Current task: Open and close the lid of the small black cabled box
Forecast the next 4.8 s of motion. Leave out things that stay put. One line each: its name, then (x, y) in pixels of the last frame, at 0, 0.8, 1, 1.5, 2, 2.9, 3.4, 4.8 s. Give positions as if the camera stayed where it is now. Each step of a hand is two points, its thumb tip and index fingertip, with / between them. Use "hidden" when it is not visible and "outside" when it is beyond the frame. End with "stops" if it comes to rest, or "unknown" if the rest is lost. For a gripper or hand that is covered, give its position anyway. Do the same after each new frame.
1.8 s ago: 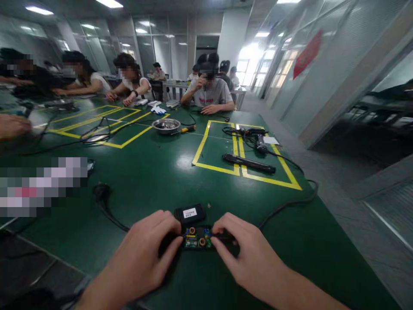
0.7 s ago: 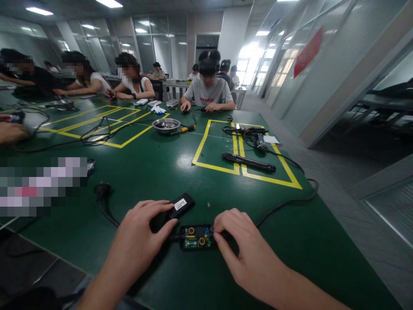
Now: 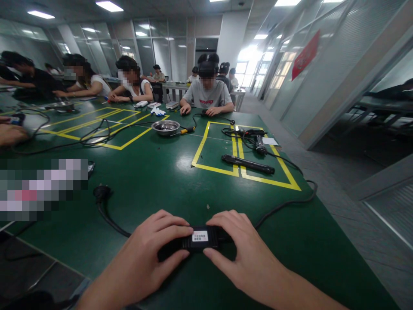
black box lid with white label: (199, 238) (197, 239) (196, 240) (196, 240) (196, 238) (188, 218) (188, 218) (195, 240)
left hand: (182, 245)/(200, 234) (180, 246)/(198, 237) (180, 248)/(196, 239) (180, 247)/(197, 240) (180, 247)/(196, 241) (176, 238)/(181, 248) (176, 236)/(179, 251) (186, 249)/(197, 240)
right hand: (210, 247)/(204, 233) (209, 250)/(203, 235) (210, 252)/(202, 236) (209, 252)/(202, 236) (209, 251)/(203, 235) (215, 242)/(212, 244) (216, 237)/(215, 247) (211, 251)/(204, 237)

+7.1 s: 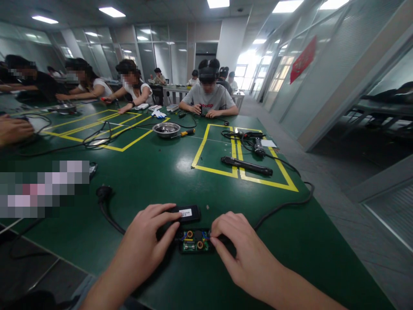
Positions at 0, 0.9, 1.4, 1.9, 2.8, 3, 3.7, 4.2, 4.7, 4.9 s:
black box lid with white label: (185, 214) (198, 237) (198, 239) (196, 239) (196, 238) (196, 238) (192, 215) (192, 215) (185, 213) (180, 212)
left hand: (174, 222)/(183, 218) (186, 245)/(202, 234) (185, 245)/(199, 238) (182, 244)/(197, 234) (183, 244)/(198, 238) (182, 247)/(197, 234) (178, 240)/(182, 246) (176, 237)/(185, 248) (176, 223)/(184, 217) (172, 218)/(176, 209)
right hand: (216, 237)/(215, 247) (209, 247)/(201, 234) (207, 250)/(200, 234) (209, 259)/(202, 217) (208, 252)/(201, 235) (210, 252)/(201, 235) (214, 240)/(212, 244) (215, 235)/(214, 245) (216, 236)/(212, 242) (216, 236)/(207, 233)

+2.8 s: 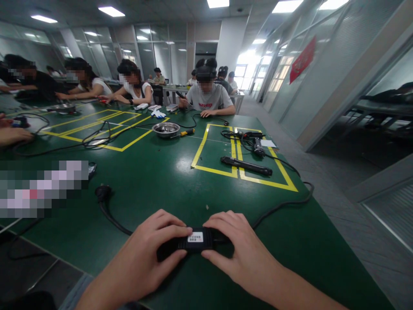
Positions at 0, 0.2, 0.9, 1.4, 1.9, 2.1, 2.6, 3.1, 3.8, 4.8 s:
black box lid with white label: (195, 239) (195, 238) (191, 215) (191, 215) (184, 213) (179, 212) (194, 238) (195, 238) (188, 214) (187, 217)
left hand: (182, 245)/(197, 238) (181, 247)/(196, 235) (177, 240)/(181, 247) (175, 237)/(184, 248) (175, 223)/(184, 217) (171, 218)/(175, 209) (183, 246)/(197, 240) (183, 244)/(194, 233) (166, 216)/(163, 220) (172, 223)/(184, 220)
right hand: (207, 252)/(200, 235) (209, 252)/(200, 235) (213, 240)/(211, 244) (214, 235)/(213, 245) (215, 236)/(211, 242) (215, 236)/(206, 233) (210, 248)/(203, 237) (209, 248)/(203, 236) (228, 206)/(216, 207) (211, 254)/(202, 230)

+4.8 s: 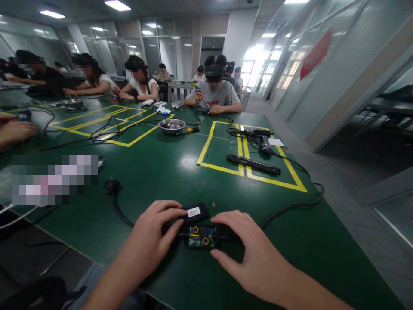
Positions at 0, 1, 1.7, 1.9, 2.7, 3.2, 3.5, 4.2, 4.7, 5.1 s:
black box lid with white label: (193, 213) (192, 210) (199, 234) (200, 234) (186, 206) (191, 211) (193, 209) (193, 209) (194, 210) (182, 205)
left hand: (179, 218)/(190, 216) (179, 216)/(188, 208) (185, 238)/(198, 235) (187, 238)/(199, 235) (175, 214)/(170, 218) (178, 217)/(186, 209) (182, 225)/(181, 233) (181, 225)/(187, 237) (181, 224)/(191, 225) (177, 214)/(180, 209)
right hand: (217, 250)/(208, 226) (215, 251)/(211, 208) (214, 248)/(203, 226) (213, 247)/(204, 227) (214, 249)/(209, 210) (217, 248)/(210, 224) (219, 242)/(217, 238) (224, 229)/(224, 242) (222, 231)/(224, 242) (221, 231)/(224, 243)

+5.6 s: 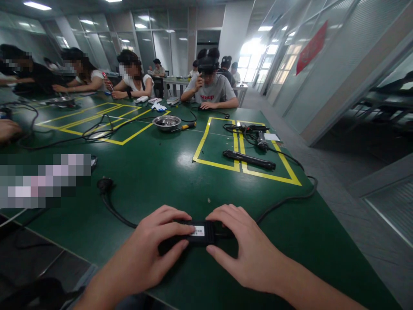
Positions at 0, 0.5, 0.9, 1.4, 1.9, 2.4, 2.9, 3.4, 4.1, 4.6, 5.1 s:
black box lid with white label: (196, 232) (197, 232) (185, 207) (190, 208) (190, 208) (180, 206) (197, 233) (196, 234) (183, 207) stops
left hand: (184, 238)/(202, 235) (186, 237)/(200, 232) (173, 216)/(176, 220) (185, 232)/(186, 237) (178, 225)/(188, 232) (173, 213)/(180, 208) (185, 240)/(201, 236) (186, 241)/(196, 230) (173, 216)/(176, 210) (182, 235)/(184, 243) (175, 227)/(190, 228)
right hand: (213, 247)/(206, 230) (211, 244)/(204, 230) (214, 239)/(209, 221) (215, 236)/(214, 237) (218, 227)/(215, 237) (218, 227)/(212, 231) (215, 246)/(206, 229) (213, 243)/(205, 231) (218, 239)/(214, 233) (217, 237)/(213, 239) (220, 229)/(215, 237)

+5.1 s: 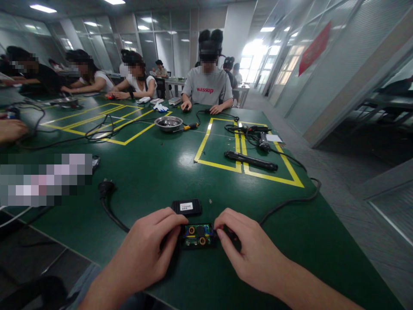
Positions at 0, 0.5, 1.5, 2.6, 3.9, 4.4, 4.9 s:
black box lid with white label: (187, 208) (186, 207) (197, 234) (188, 210) (199, 236) stops
black cabled box with circuit board: (198, 236) (198, 237) (197, 244) (199, 239) (199, 245) stops
left hand: (176, 226)/(190, 228) (174, 221)/(190, 213) (184, 242)/(201, 236) (184, 231)/(185, 243) (188, 241)/(205, 235) (188, 245)/(200, 228) (184, 245)/(196, 217)
right hand: (221, 229)/(216, 237) (221, 230)/(215, 237) (213, 244)/(207, 233) (216, 238)/(211, 239) (218, 255)/(206, 222) (213, 249)/(206, 235) (210, 249)/(204, 213)

